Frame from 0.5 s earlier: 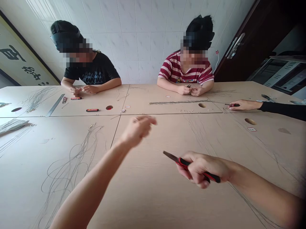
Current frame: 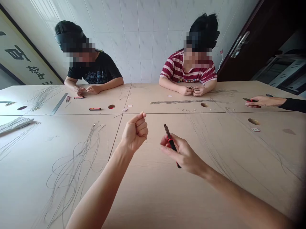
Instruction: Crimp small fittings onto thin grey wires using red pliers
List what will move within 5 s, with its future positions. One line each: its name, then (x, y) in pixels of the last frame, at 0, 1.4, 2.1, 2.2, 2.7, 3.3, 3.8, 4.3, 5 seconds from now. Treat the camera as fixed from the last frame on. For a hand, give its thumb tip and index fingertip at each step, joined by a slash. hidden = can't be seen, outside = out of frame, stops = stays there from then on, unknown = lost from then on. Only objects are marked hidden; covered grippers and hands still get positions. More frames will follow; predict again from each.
red and black pliers: (171, 140) (173, 134) (175, 137) (175, 137) (178, 140) (180, 137) stops
thin grey wire: hidden (161, 134) (163, 135) (163, 135) (165, 137) (166, 136) (168, 136) stops
left hand: (142, 115)/(142, 116) (160, 135)/(159, 139) (159, 135)/(159, 138) (159, 135)/(159, 138) (160, 136)/(161, 140) (161, 136)/(162, 139) (165, 134)/(164, 138) (164, 134)/(166, 136) (168, 134)/(166, 137)
right hand: (161, 147)/(164, 148) (166, 135)/(170, 139) (169, 138)/(174, 142) (169, 138)/(174, 142) (169, 140)/(175, 143) (171, 137)/(176, 142) (171, 138)/(177, 143) (172, 136)/(175, 140) (171, 138)/(177, 143)

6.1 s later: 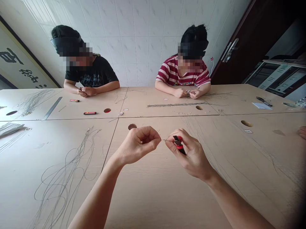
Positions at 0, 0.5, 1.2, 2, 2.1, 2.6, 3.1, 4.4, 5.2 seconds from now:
red and black pliers: (179, 144) (182, 145) (179, 146) (180, 146) (179, 146) (177, 143) (180, 141) (188, 130) (222, 118)
thin grey wire: (163, 140) (165, 140) (165, 140) (164, 141) (165, 141) (164, 139) (157, 134) (152, 145) (194, 122)
left hand: (158, 141)/(158, 144) (161, 144)/(160, 147) (164, 140)/(161, 144) (164, 142)/(162, 143) (164, 141)/(161, 143) (164, 140)/(161, 144) (132, 117)/(133, 122) (147, 111)/(150, 112) (172, 116)/(172, 128)
right hand: (168, 142)/(172, 147) (170, 143)/(173, 148) (170, 144)/(171, 147) (169, 144)/(171, 148) (169, 145)/(170, 148) (167, 141)/(169, 145) (174, 139)/(174, 144) (181, 130)/(184, 135) (207, 114)/(208, 122)

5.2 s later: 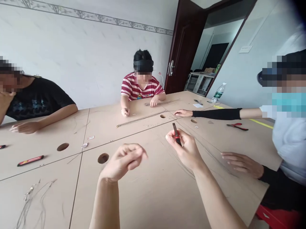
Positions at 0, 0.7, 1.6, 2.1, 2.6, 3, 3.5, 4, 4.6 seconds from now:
red and black pliers: (177, 136) (150, 138) (172, 127) (155, 136) (177, 102) (174, 93) (141, 135) (143, 134) (136, 153)
thin grey wire: (160, 146) (127, 181) hidden hidden (157, 134) (156, 110) (122, 177) (119, 139) (113, 156)
left hand: (140, 148)/(144, 158) (136, 139)/(143, 140) (9, 165)/outside (119, 137)/(115, 118) (147, 167)/(148, 172) (127, 184)/(130, 163) (123, 149)/(127, 136) (101, 144)/(105, 167) (77, 140)/(86, 129)
right hand: (168, 136)/(170, 141) (143, 139)/(147, 143) (164, 128)/(167, 132) (148, 138)/(152, 141) (166, 103)/(168, 108) (163, 96)/(166, 100) (137, 137)/(141, 140) (134, 136)/(138, 141) (131, 156)/(132, 159)

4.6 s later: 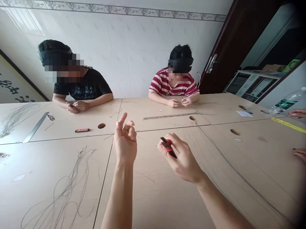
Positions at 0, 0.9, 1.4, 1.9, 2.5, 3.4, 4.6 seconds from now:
red and black pliers: (168, 147) (176, 130) (173, 134) (169, 142) (170, 144) (167, 143) (166, 153)
thin grey wire: (146, 143) (161, 143) (155, 140) (150, 137) (159, 140) (156, 140) (151, 132)
left hand: (119, 121)/(126, 114) (164, 139)/(166, 158) (169, 146)/(190, 172) (138, 123)/(152, 122) (155, 138)/(156, 144) (154, 140)/(153, 144) (151, 131)/(150, 137)
right hand: (162, 148)/(165, 152) (167, 129)/(169, 134) (164, 133)/(166, 138) (162, 140)/(164, 145) (162, 142)/(164, 144) (160, 142)/(161, 143) (157, 153)/(161, 161)

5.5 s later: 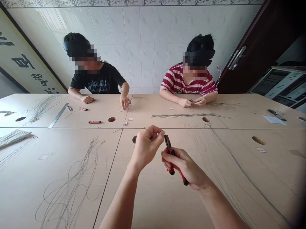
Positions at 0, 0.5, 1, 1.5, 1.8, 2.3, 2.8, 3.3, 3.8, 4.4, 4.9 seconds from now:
red and black pliers: (171, 153) (173, 155) (179, 160) (167, 170) (167, 170) (162, 171) (176, 173) (175, 178) (171, 181) (170, 178) (172, 182)
thin grey wire: (164, 133) (165, 134) (154, 137) (149, 155) (153, 153) (150, 154) (162, 156) (161, 159) (149, 164) (155, 164) (156, 163)
left hand: (163, 132)/(161, 139) (164, 134)/(162, 140) (154, 137)/(155, 142) (146, 133)/(138, 140) (152, 134)/(142, 139) (149, 133)/(144, 140) (160, 133)/(162, 138) (159, 136)/(156, 143) (144, 149)/(151, 147) (150, 155)/(154, 160) (156, 160)/(151, 165)
right hand: (162, 152)/(167, 162) (163, 153)/(167, 164) (168, 159)/(175, 168) (157, 173)/(163, 177) (158, 174)/(165, 178) (155, 174)/(162, 178) (169, 179)/(177, 181) (169, 184)/(177, 186) (167, 191)/(176, 190) (166, 187)/(175, 189) (164, 183)/(166, 188)

